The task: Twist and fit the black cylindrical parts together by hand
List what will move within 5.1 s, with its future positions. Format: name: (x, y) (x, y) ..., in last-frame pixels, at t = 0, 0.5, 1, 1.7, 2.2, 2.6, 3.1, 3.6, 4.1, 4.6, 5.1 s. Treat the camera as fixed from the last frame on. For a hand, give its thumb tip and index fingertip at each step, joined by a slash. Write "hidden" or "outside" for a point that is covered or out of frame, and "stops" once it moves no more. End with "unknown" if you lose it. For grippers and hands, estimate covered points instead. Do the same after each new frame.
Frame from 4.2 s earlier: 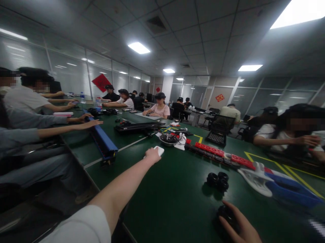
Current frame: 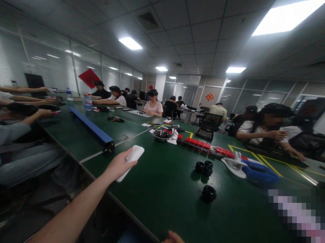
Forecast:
white rectangular power bank: (130, 162) (133, 154) (127, 150) stops
left hand: (135, 161)/(131, 148) (134, 152)/(133, 149) (175, 165)/(174, 157) (203, 199)/(210, 192) (203, 199)/(208, 193) (202, 198)/(205, 190) (201, 195)/(202, 189) (201, 195)/(205, 189) (202, 196)/(205, 190) (204, 199)/(206, 190) (208, 201)/(206, 189)

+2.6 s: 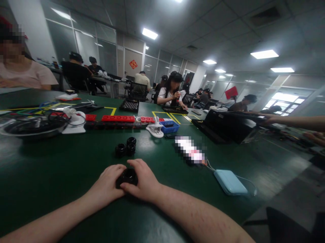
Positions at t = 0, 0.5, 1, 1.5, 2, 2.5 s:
right hand: (122, 187)/(126, 162) (124, 182)/(128, 159) (125, 183)/(128, 158) (126, 183)/(126, 161) (126, 180)/(127, 159) (127, 176)/(128, 157)

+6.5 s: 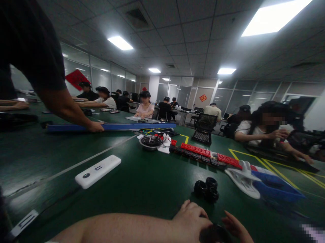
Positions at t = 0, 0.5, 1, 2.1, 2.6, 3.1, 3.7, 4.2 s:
black cylindrical part: (213, 235) (213, 235) (216, 238) (219, 241) (219, 238) (219, 239) (215, 239) (198, 221)
left hand: outside/(214, 230) outside/(214, 231) outside/(216, 234) outside/(215, 233) outside/(215, 234) outside/(214, 235) outside/(216, 230) outside/(199, 216)

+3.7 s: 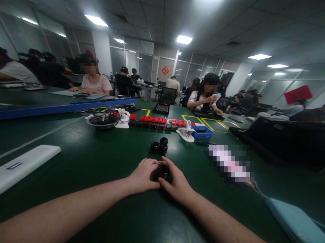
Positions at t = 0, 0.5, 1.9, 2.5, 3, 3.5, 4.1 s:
black cylindrical part: (162, 173) (152, 168) (90, 153) stops
black cylindrical part: (164, 142) (164, 142) (164, 142) (180, 148) (183, 190) (153, 193) (157, 190)
left hand: (159, 184)/(163, 168) (155, 180)/(152, 165) (195, 241)/(205, 230) (196, 233)/(203, 210) (175, 187)/(164, 158) (158, 212)/(162, 178) (156, 209)/(161, 185)
right hand: (162, 179)/(162, 157) (166, 169)/(170, 153) (169, 136)/(170, 134) (177, 141)/(176, 142) (184, 182)/(180, 183) (149, 205)/(149, 187) (153, 207)/(154, 174)

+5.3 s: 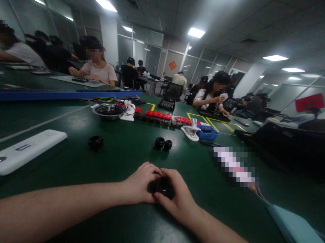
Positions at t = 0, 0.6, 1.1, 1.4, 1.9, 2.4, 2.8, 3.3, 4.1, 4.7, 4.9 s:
left hand: (158, 201)/(164, 184) (157, 200)/(165, 180) (158, 199)/(162, 181) (159, 201)/(160, 181) (159, 199)/(160, 182) (159, 197)/(161, 182) (158, 195)/(161, 181) (157, 195)/(162, 179) (156, 195)/(163, 181) (156, 196)/(163, 181) (157, 199)/(162, 181)
right hand: (160, 195)/(160, 171) (162, 196)/(160, 171) (161, 195)/(161, 172) (157, 198)/(164, 167) (158, 197)/(163, 167) (160, 194)/(166, 171) (160, 196)/(165, 168) (162, 196)/(163, 169) (161, 195)/(162, 168) (163, 195)/(168, 165) (158, 201)/(166, 163)

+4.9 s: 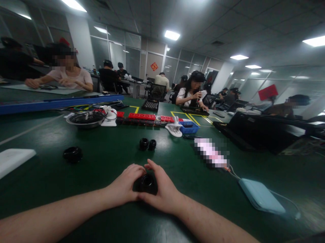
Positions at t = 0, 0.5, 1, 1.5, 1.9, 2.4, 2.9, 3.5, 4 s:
right hand: (143, 197)/(147, 160) (143, 198)/(148, 162) (147, 196)/(147, 163) (145, 196)/(146, 164) (148, 194)/(145, 166) (150, 193)/(146, 167) (148, 192)/(145, 168) (150, 193)/(145, 168) (146, 193)/(144, 169)

